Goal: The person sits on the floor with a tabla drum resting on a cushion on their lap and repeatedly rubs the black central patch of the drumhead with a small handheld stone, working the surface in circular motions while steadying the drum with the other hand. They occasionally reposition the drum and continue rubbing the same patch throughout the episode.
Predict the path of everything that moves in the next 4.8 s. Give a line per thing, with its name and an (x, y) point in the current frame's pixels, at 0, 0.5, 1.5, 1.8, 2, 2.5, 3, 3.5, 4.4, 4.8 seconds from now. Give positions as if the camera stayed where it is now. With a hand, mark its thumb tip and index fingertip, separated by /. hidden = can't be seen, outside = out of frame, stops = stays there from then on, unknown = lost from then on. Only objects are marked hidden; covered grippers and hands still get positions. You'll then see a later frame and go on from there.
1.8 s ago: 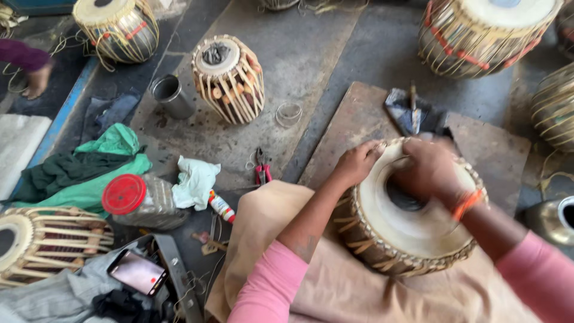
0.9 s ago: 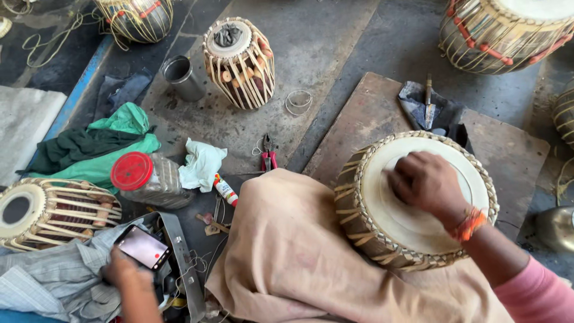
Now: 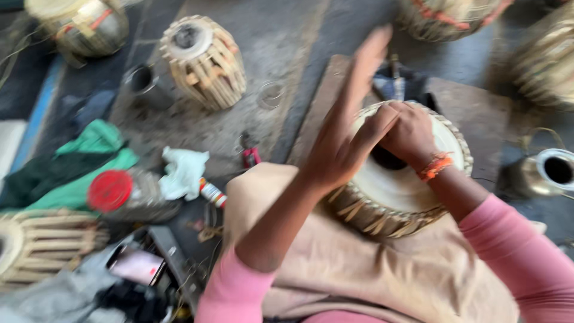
tabla drum with cream head, black patch and braided rim: (398, 169) (398, 169) (408, 162) (409, 162) (408, 164) (410, 168) (411, 168) (408, 170) (414, 167) (413, 167)
small dark polishing stone: (396, 137) (392, 156) (388, 124) (387, 115) (386, 109) (389, 123) (392, 138) (395, 153) hidden hidden
left hand: (372, 128)/(347, 66) (21, 224)/outside (348, 151)/(343, 134) (349, 149)/(347, 133) (352, 144)/(351, 131) (349, 140)/(353, 126) (350, 139)/(352, 127) (349, 139)/(351, 125) (360, 129)/(363, 117) (364, 128)/(365, 117)
right hand: (370, 127)/(380, 125) (383, 148)/(398, 149) (354, 175)/(352, 165) (353, 161)/(354, 151) (372, 118)/(381, 107) (353, 161)/(354, 147) (373, 146)/(377, 139) (391, 153)/(404, 145) (393, 168)/(400, 157) (410, 126)/(415, 120)

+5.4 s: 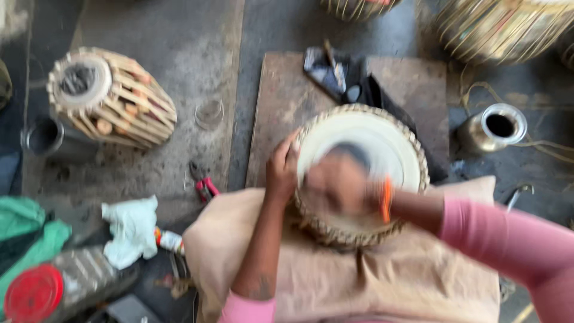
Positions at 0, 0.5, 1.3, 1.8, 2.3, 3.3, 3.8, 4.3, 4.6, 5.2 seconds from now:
tabla drum with cream head, black patch and braided rim: (359, 176) (359, 174) (367, 181) (365, 180) (361, 178) (351, 171) (336, 166) (340, 166) (338, 164) (335, 163)
small dark polishing stone: hidden hidden (440, 175) (439, 176) (439, 230) hidden hidden hidden hidden hidden
left hand: (297, 143)/(298, 130) (307, 147)/(292, 120) (364, 224)/(338, 172) (363, 224)/(338, 172) (423, 273)/(395, 221) (330, 119)/(330, 116) (338, 115)/(332, 105) (324, 97)/(322, 99) (366, 111)/(361, 111) (363, 108)/(365, 106)
right hand: (311, 186)/(305, 181) (405, 55)/(400, 65) (461, 142)/(446, 155) (463, 144)/(448, 156) (472, 202)/(435, 202) (407, 158)/(413, 130) (390, 146)/(392, 119) (393, 145)/(392, 120) (398, 147)/(396, 120) (392, 143)/(393, 117)

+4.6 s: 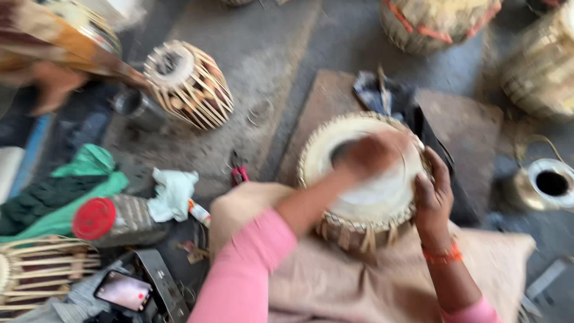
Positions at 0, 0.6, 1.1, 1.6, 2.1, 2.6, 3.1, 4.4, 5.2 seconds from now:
left hand: (400, 138)/(395, 136) (397, 133)/(399, 132) (395, 124)/(395, 125) (399, 124)/(396, 120) (370, 123)/(369, 115) (367, 139)/(355, 136) (418, 153)/(415, 147) (356, 136)/(350, 134) (374, 144)/(368, 147)
right hand: (423, 177)/(428, 151) (418, 172)/(425, 148) (415, 171)/(420, 146) (424, 178)/(429, 154) (429, 179)/(433, 154) (426, 179)/(432, 155) (424, 174)/(425, 152) (433, 188)/(439, 162) (433, 190)/(440, 166)

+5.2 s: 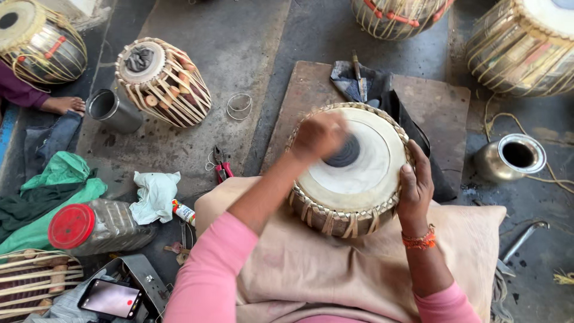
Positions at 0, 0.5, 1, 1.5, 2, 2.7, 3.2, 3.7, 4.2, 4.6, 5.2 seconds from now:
left hand: (350, 128)/(345, 131) (362, 142)/(350, 143) (363, 131)/(355, 132) (371, 135)/(361, 143) (380, 125)/(375, 128) (391, 119)/(384, 120) (374, 124)/(372, 124) (379, 138)/(374, 139) (360, 133)/(355, 129) (362, 126)/(357, 123) (346, 181)/(337, 148)
right hand: (407, 166)/(412, 143) (400, 163)/(409, 138) (348, 186)/(346, 170) (393, 168)/(398, 154) (413, 164)/(417, 145) (418, 170)/(422, 151) (419, 167)/(421, 149) (421, 166)/(419, 149) (422, 167)/(419, 151) (423, 168)/(420, 153) (354, 168)/(361, 151)

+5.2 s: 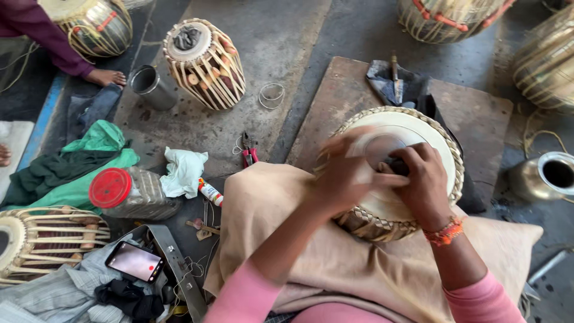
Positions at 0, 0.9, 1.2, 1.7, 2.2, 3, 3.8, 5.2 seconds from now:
small dark polishing stone: (399, 168) (404, 168) (415, 148) (359, 172) (398, 135) (404, 132) (382, 151) hidden
left hand: (376, 179)/(371, 144) (161, 233)/(146, 232) (166, 205)/(151, 203) (364, 126)/(366, 110) (364, 129)/(368, 119) (359, 121)/(365, 115) (359, 119)/(366, 113) (361, 119)/(369, 111)
right hand: (385, 166)/(395, 150) (387, 167)/(399, 154) (389, 150)/(405, 151) (356, 161)/(363, 161) (387, 133)/(393, 133) (392, 136)/(395, 134) (375, 154)/(380, 149) (380, 130)/(383, 129)

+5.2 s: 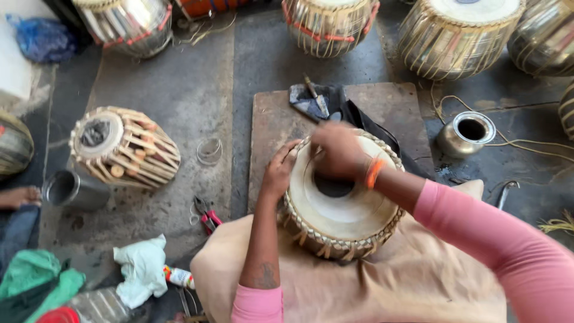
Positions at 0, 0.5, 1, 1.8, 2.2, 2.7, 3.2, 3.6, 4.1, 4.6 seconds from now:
left hand: (294, 152)/(299, 141) (293, 153)/(299, 143) (294, 151)/(299, 142) (292, 149)/(297, 140) (284, 157)/(285, 144) (332, 160)/(325, 152) (346, 148)/(342, 156) (333, 144)/(328, 152) (337, 149)/(331, 158) (327, 144)/(323, 151)
right hand: (314, 157)/(316, 155) (302, 186)/(304, 180) (309, 164)/(309, 159) (298, 165)/(302, 157) (299, 165)/(298, 153) (325, 159)/(322, 113) unknown

